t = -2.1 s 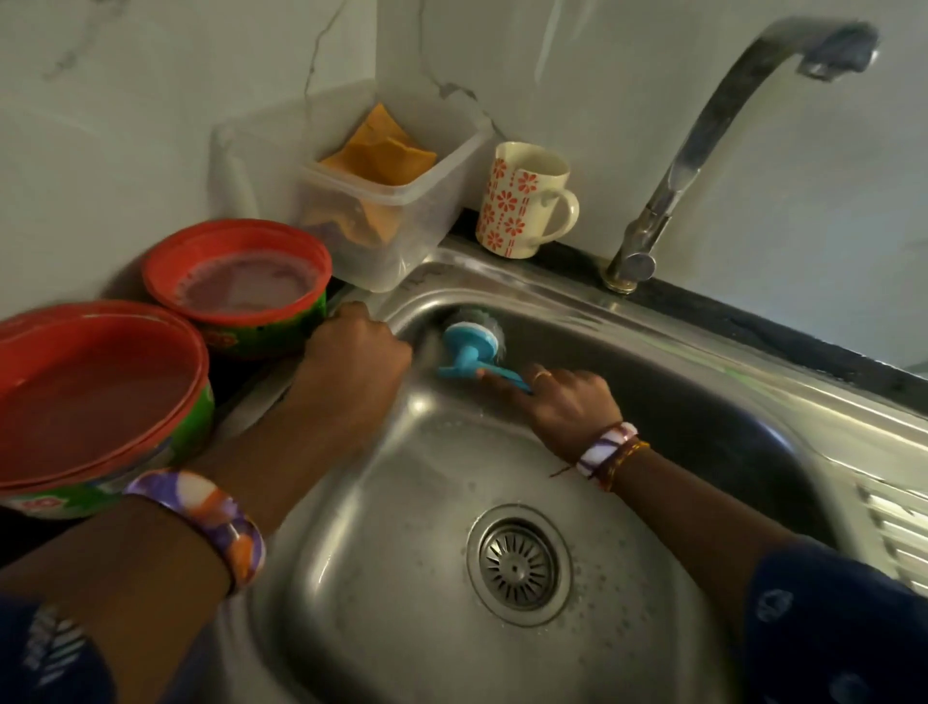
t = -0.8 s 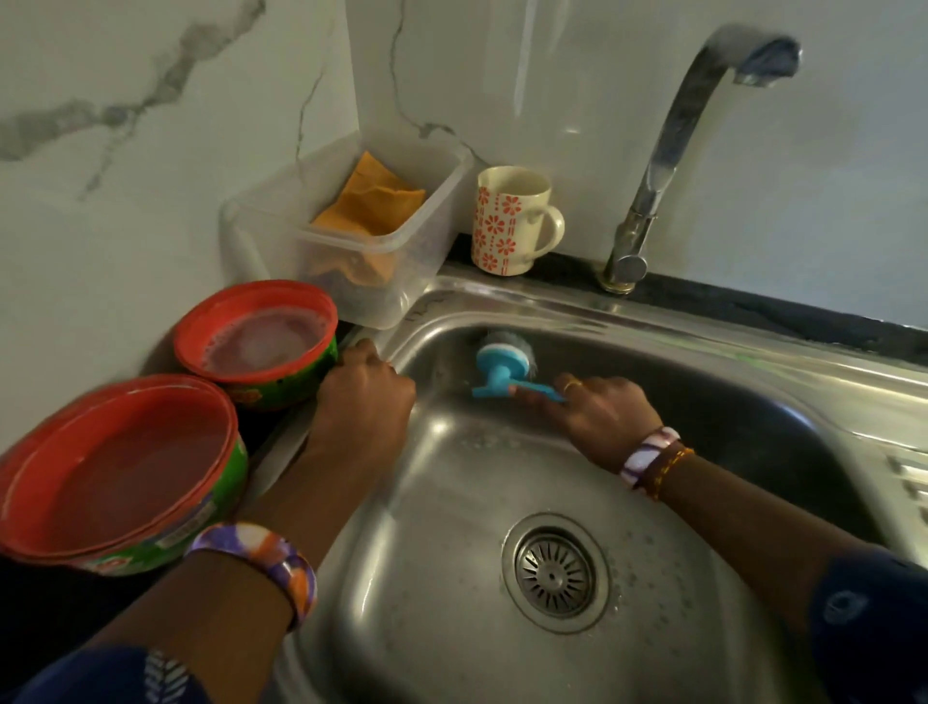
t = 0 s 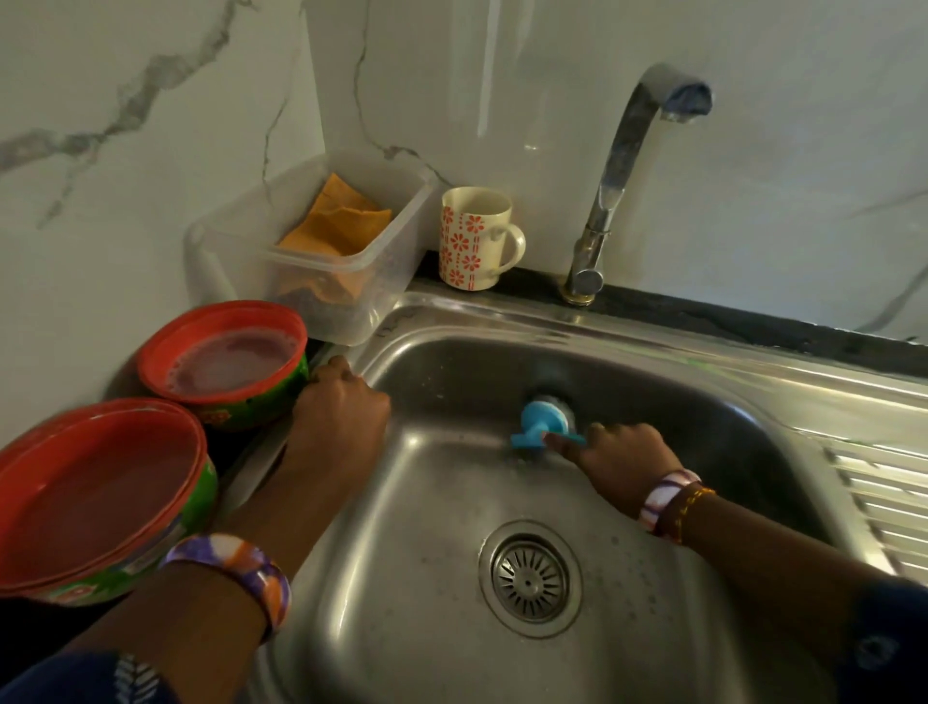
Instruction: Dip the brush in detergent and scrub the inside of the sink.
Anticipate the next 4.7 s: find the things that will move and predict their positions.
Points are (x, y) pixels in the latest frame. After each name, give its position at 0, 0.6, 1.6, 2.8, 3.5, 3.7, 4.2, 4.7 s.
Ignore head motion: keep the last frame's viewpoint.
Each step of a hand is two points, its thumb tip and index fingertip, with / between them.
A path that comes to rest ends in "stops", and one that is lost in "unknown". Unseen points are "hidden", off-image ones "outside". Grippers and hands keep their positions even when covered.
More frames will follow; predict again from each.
blue-handled scrub brush: (544, 431) (663, 480) (516, 429) (212, 323) (724, 443) (669, 474) (669, 478) (684, 460)
left hand: (342, 484)/(335, 474) (325, 483)/(331, 467) (368, 423)/(360, 411) (283, 466)/(237, 378) (382, 431)/(372, 370) (377, 439)/(358, 366) (387, 452)/(360, 368) (390, 455)/(360, 367)
right hand: (574, 460)/(532, 424) (655, 485)/(650, 482) (548, 437)/(511, 392) (252, 313)/(223, 292) (740, 423)/(724, 400) (677, 476)/(672, 467) (683, 470)/(679, 465) (691, 466)/(681, 452)

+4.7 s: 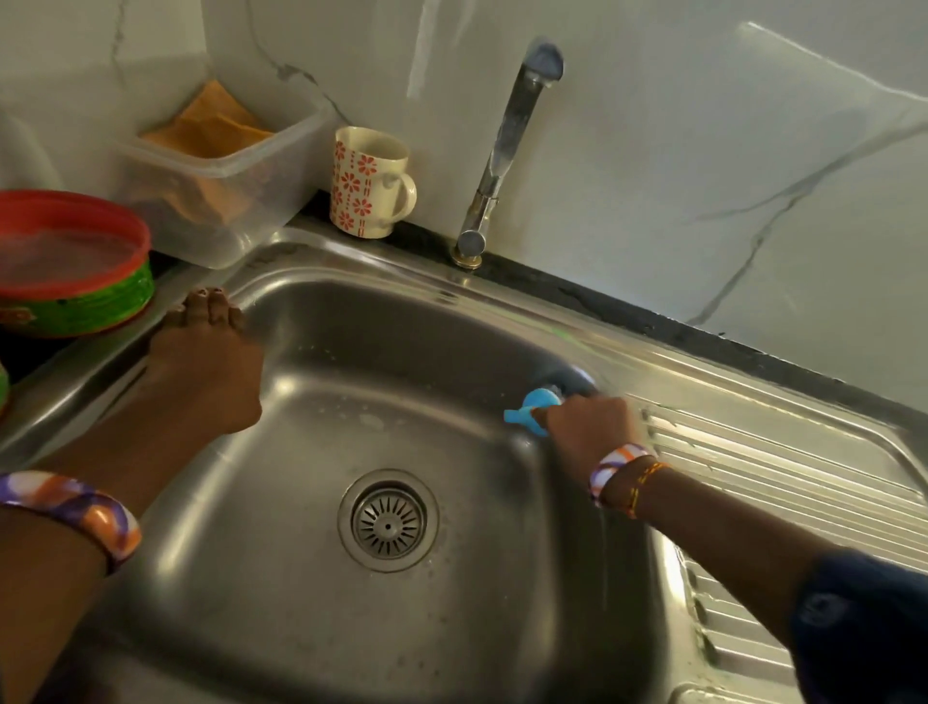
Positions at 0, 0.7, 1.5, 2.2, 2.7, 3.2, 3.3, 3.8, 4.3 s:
blue-handled scrub brush: (534, 414) (503, 433) (525, 417) (417, 374) (476, 364) (542, 527) (559, 424) (567, 595) (305, 268)
left hand: (248, 390)/(223, 295) (251, 389)/(228, 291) (254, 388)/(230, 290) (253, 381)/(233, 289) (256, 380)/(221, 293) (388, 555)/(354, 547) (388, 644)/(370, 639) (376, 689)/(377, 699) (145, 422)/(138, 358)
right hand: (538, 418)/(534, 408) (515, 418)/(517, 420) (544, 464)/(535, 442) (430, 389)/(417, 381) (489, 377)/(482, 352) (548, 473)/(553, 464) (576, 408)/(583, 400) (569, 554)/(557, 545) (346, 257)/(330, 238)

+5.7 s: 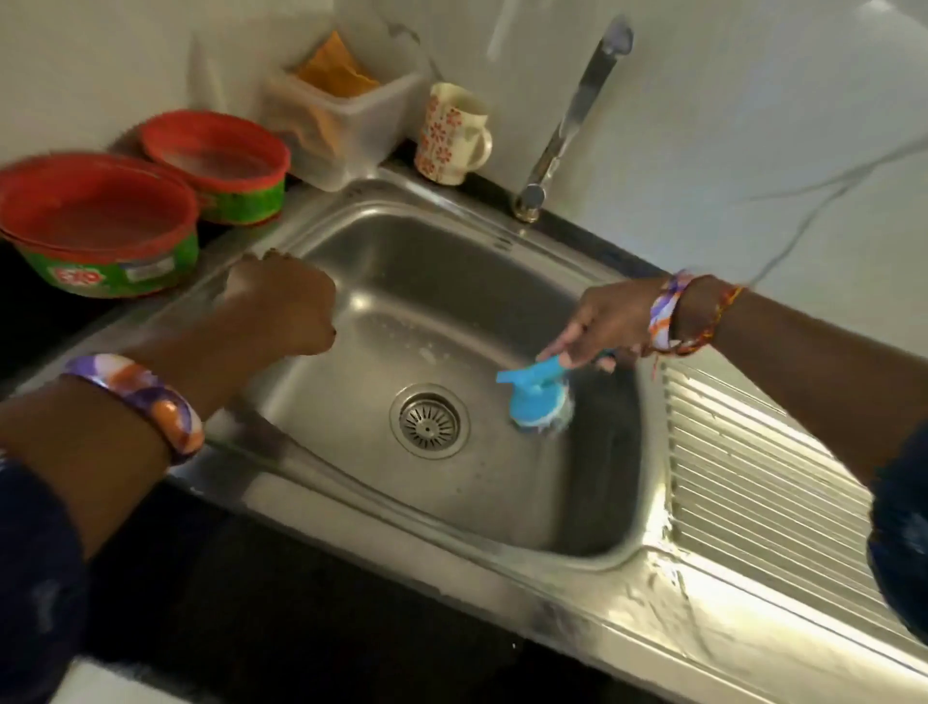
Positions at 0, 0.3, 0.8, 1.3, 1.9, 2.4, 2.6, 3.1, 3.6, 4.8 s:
blue-handled scrub brush: (539, 385) (589, 384) (574, 450) (533, 522) (586, 350) (575, 453) (580, 348) (600, 343) (585, 349) (567, 403)
left hand: (327, 312)/(309, 285) (309, 320)/(286, 282) (498, 485)/(466, 487) (468, 517)/(474, 533) (459, 519)/(463, 526) (447, 533)/(433, 515) (439, 531)/(425, 510) (434, 541)/(426, 518) (440, 535)/(428, 513) (444, 527)/(432, 508)
right hand: (558, 358)/(536, 353) (600, 376)/(605, 384) (572, 429)/(575, 434) (573, 462)/(569, 472) (594, 349)/(592, 334) (591, 432)/(578, 428) (592, 330)/(589, 323) (604, 328)/(608, 322) (597, 335)/(597, 326) (577, 383)/(580, 377)

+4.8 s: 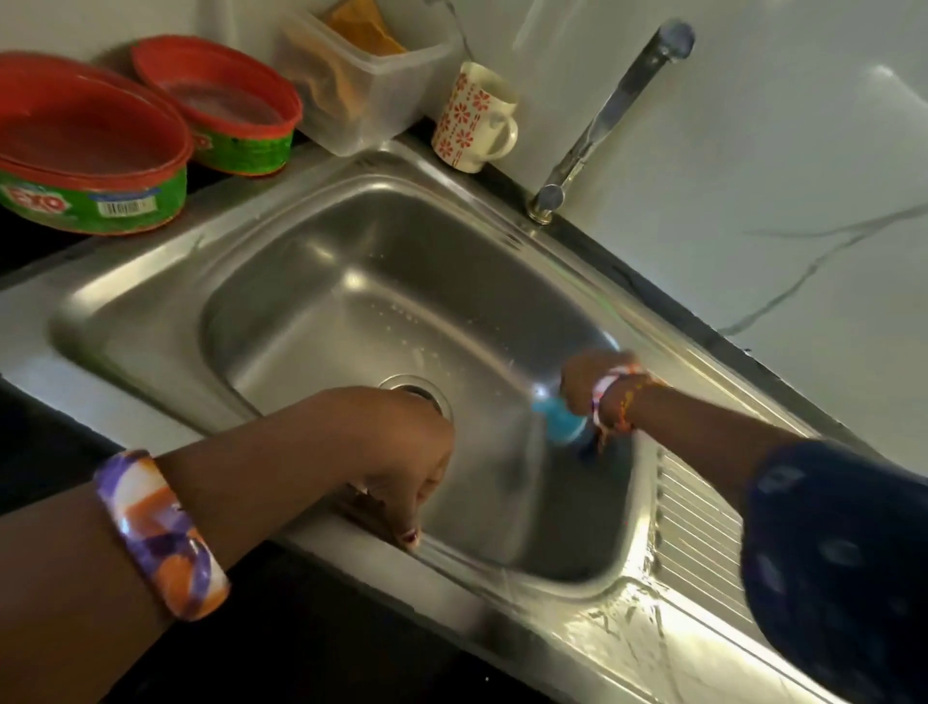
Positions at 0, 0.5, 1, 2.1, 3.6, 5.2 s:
blue-handled scrub brush: (558, 415) (549, 373) (532, 441) (520, 471) (539, 399) (578, 355)
left hand: (421, 535)/(410, 512) (431, 528)/(413, 506) (429, 526)/(421, 503) (417, 543)/(406, 518) (419, 548)/(409, 516) (425, 436)/(402, 401)
right hand: (572, 397)/(574, 390) (552, 378)/(547, 375) (552, 420)/(550, 416) (544, 430)/(542, 426) (554, 391)/(553, 383) (589, 361)/(595, 356)

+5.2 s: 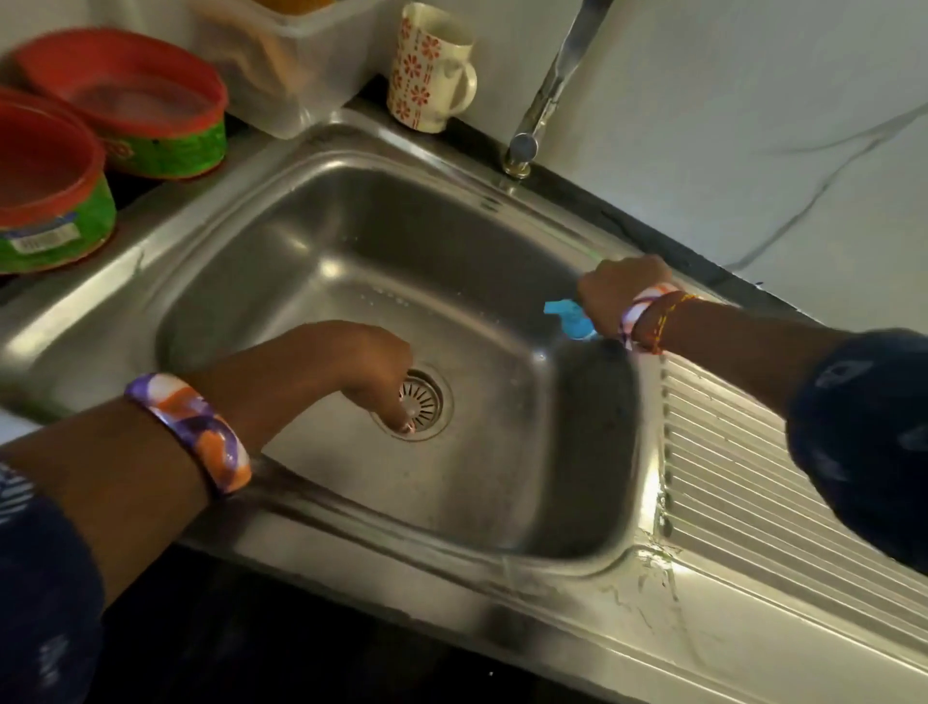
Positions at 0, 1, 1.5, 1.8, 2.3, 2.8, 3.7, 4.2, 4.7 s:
blue-handled scrub brush: (571, 316) (507, 504) (552, 466) (583, 371) (379, 353) (156, 68) (360, 156) (389, 452) (477, 487)
left hand: (414, 427)/(389, 392) (226, 296)/(201, 208) (229, 291)/(197, 227) (219, 284)/(190, 225) (235, 268)/(208, 222) (196, 195)/(140, 128) (214, 206)/(170, 96) (194, 246)/(188, 223) (190, 235)/(198, 203)
right hand: (582, 322)/(589, 315) (529, 445)/(539, 440) (558, 440)/(571, 440) (592, 361)/(591, 354) (405, 347)/(383, 336) (187, 61)/(178, 54) (406, 205)/(390, 221) (410, 435)/(398, 459) (423, 447)/(418, 473)

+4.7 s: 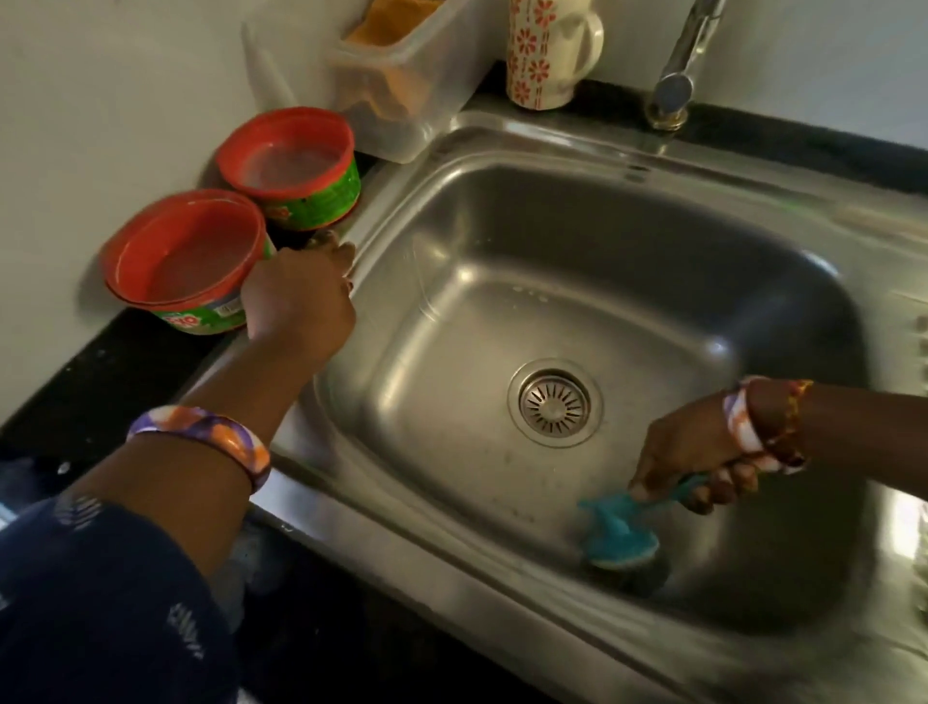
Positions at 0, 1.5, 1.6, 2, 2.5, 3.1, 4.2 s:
blue-handled scrub brush: (624, 518) (607, 523) (527, 491) (397, 385) (687, 543) hidden (463, 455)
right hand: (558, 469)/(555, 495) (566, 493)/(590, 495) (533, 467)/(548, 472) (420, 384)/(413, 402) (698, 515)/(733, 523) unknown

